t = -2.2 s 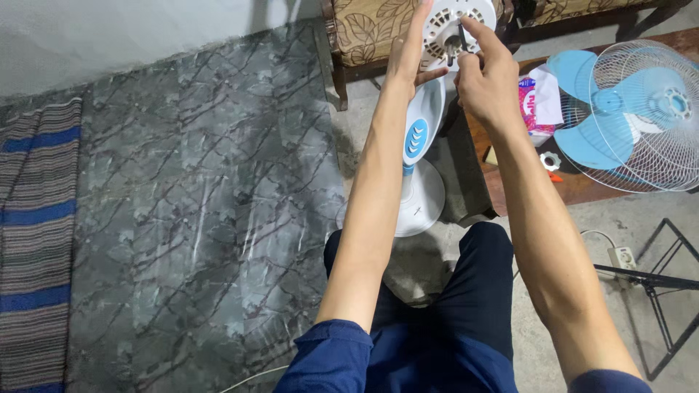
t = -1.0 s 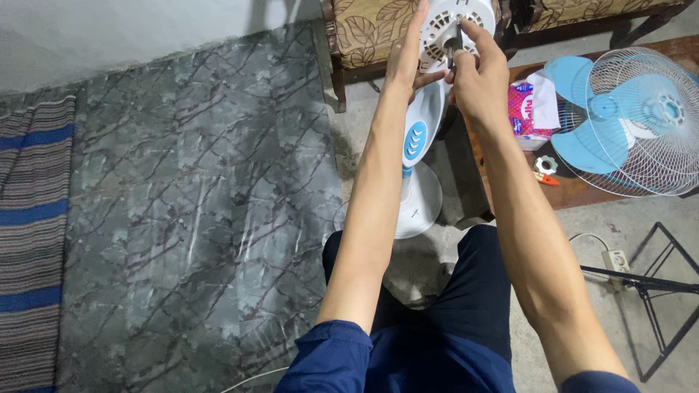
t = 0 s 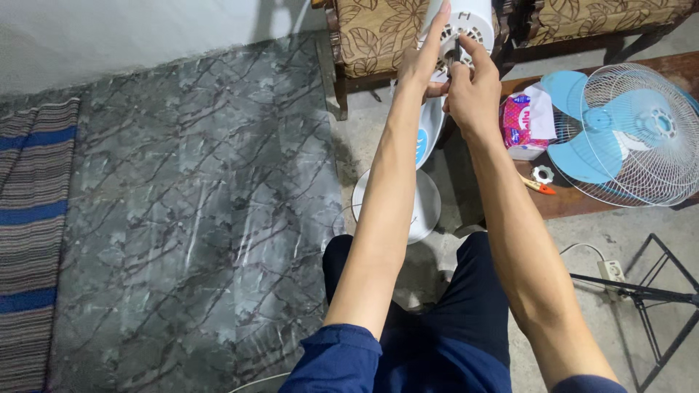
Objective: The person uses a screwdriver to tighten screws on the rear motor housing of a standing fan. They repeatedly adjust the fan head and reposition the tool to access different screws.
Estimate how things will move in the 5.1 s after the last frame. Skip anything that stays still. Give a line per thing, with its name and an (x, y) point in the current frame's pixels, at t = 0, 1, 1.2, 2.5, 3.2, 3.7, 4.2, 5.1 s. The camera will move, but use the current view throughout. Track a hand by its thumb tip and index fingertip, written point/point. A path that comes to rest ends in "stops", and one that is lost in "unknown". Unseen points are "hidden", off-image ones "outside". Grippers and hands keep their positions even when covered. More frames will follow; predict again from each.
white and blue standing fan without blades: (430, 122) (428, 115) (430, 114) (432, 110) (433, 110) stops
black-handled screwdriver: (457, 55) (457, 52) (455, 48) (459, 38) (460, 35) (458, 34) (468, 48) (461, 44)
left hand: (446, 8)/(431, 37) (435, 9)/(402, 52) (438, 9)/(399, 53) (444, 7)/(402, 52) (443, 7)/(403, 52) (439, 9)/(403, 48) (447, 8)/(411, 47) (454, 7)/(424, 49)
right hand: (456, 65)/(460, 36) (457, 65)/(461, 33) (455, 59)/(460, 28) (459, 48)/(462, 25) (461, 44)/(465, 44) (458, 39)/(462, 44) (468, 56)/(483, 43) (450, 66)/(464, 61)

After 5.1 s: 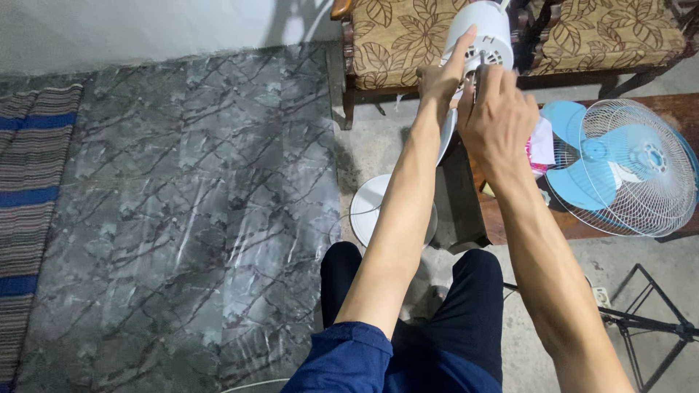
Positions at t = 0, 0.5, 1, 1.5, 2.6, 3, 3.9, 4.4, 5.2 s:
black-handled screwdriver: (482, 69) (480, 81) (478, 79) (480, 81) (483, 78) (488, 74) (492, 80) stops
left hand: (474, 36)/(437, 71) (471, 41)/(421, 81) (465, 42)/(419, 83) (469, 42)/(419, 83) (471, 41)/(444, 75) (472, 40)/(431, 79) (478, 36)/(434, 78) (478, 37)/(427, 78) (481, 39)/(436, 79)
right hand: (469, 87)/(483, 84) (464, 90)/(480, 95) (465, 100)/(485, 92) (464, 101)/(483, 97) (473, 96)/(492, 93) (474, 96)/(493, 89) (481, 90)/(501, 99) (486, 95)/(508, 91) (488, 93)/(506, 94)

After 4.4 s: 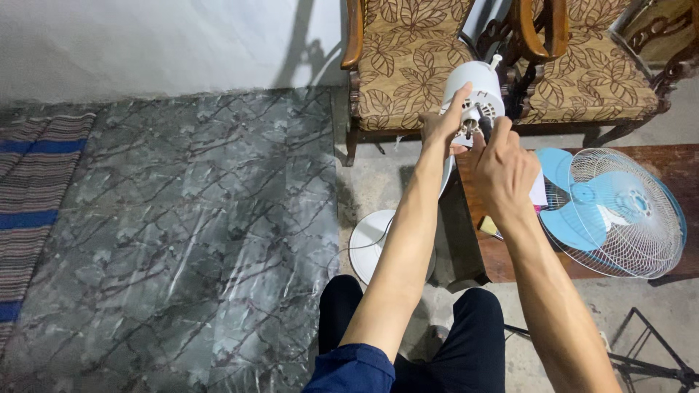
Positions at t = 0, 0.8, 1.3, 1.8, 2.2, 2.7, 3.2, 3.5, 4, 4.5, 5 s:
white and blue standing fan without blades: (448, 168) (449, 170) (448, 174) (448, 173) (446, 175) (445, 175) (443, 177) (440, 178) stops
left hand: (469, 89)/(423, 121) (472, 91)/(432, 122) (471, 93)/(428, 124) (472, 96)/(430, 127) (469, 97)/(430, 126) (469, 95)/(430, 127) (469, 95)/(426, 125) (458, 93)/(421, 124) (469, 91)/(448, 111) (470, 91)/(464, 121) (468, 90)/(462, 124)

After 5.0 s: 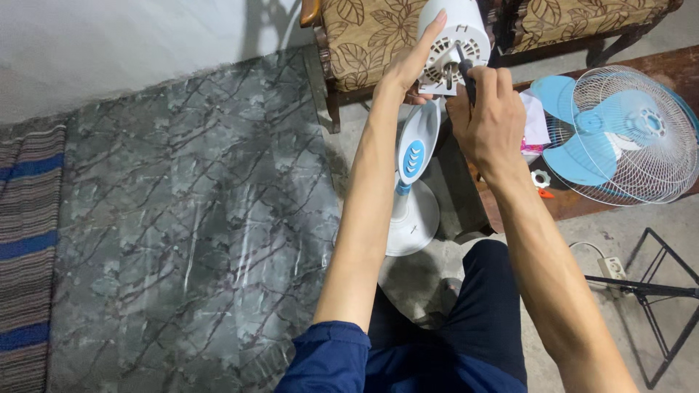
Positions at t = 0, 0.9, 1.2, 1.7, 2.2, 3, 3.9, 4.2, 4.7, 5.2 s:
left hand: (441, 21)/(443, 63) (433, 20)/(436, 66) (439, 24)/(440, 66) (442, 24)/(441, 64) (443, 22)/(440, 58) (446, 23)/(438, 48) (447, 25)/(441, 63) (446, 25)/(442, 64) (450, 25)/(437, 61) (449, 25)/(439, 53)
right hand: (456, 92)/(472, 74) (461, 89)/(472, 78) (461, 84)/(476, 80) (467, 80)/(484, 80) (459, 80)/(483, 79) (451, 84)/(476, 80) (452, 90)/(468, 88) (454, 87)/(471, 76) (453, 87)/(470, 91) (454, 84)/(477, 89)

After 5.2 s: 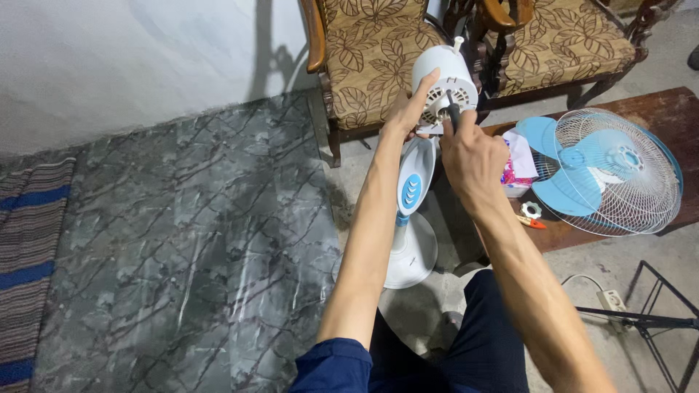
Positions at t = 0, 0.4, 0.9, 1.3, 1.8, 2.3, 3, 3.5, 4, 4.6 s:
black-handled screwdriver: (453, 111) (450, 108) (451, 113) (449, 112) (450, 118) (450, 113) (450, 127) (447, 118) stops
left hand: (435, 74)/(428, 97) (436, 80)/(420, 103) (432, 79)/(421, 100) (430, 79)/(429, 98) (431, 83)/(424, 102) (430, 84)/(407, 97) (429, 88)/(406, 99) (427, 86)/(431, 105) (427, 89)/(430, 104) (424, 90)/(423, 101)

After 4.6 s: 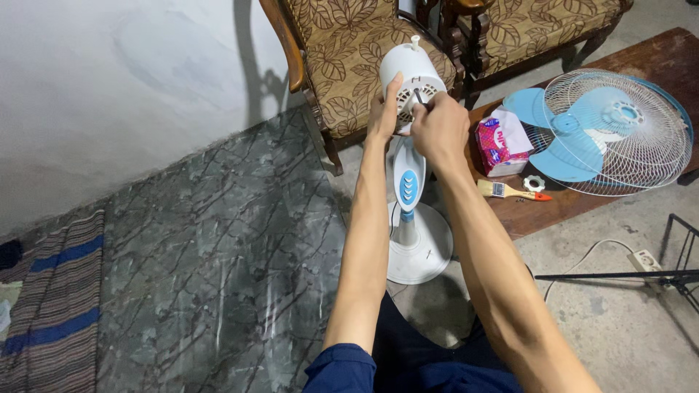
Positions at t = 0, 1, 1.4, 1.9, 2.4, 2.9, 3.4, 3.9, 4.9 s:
white and blue standing fan without blades: (407, 162) (409, 164) (410, 161) (413, 163) (416, 158) (418, 154) (417, 153) (415, 151) (422, 151)
black-handled screwdriver: (421, 103) (428, 113) (449, 109) (459, 100) (466, 101) (465, 96) (465, 94) (476, 112) (548, 154)
left hand: (397, 80)/(403, 91) (399, 80)/(393, 93) (392, 75)/(406, 91) (394, 75)/(412, 91) (392, 68)/(399, 87) (397, 70)/(396, 82) (395, 71)/(402, 81) (388, 71)/(404, 90) (537, 154)/(533, 151)
right hand: (418, 105)/(431, 106) (421, 107)/(437, 111) (446, 107)/(459, 110) (449, 106)/(443, 91) (453, 100)/(442, 93) (452, 98)/(442, 86) (453, 95)/(443, 83) (461, 113)/(456, 102) (534, 150)/(533, 155)

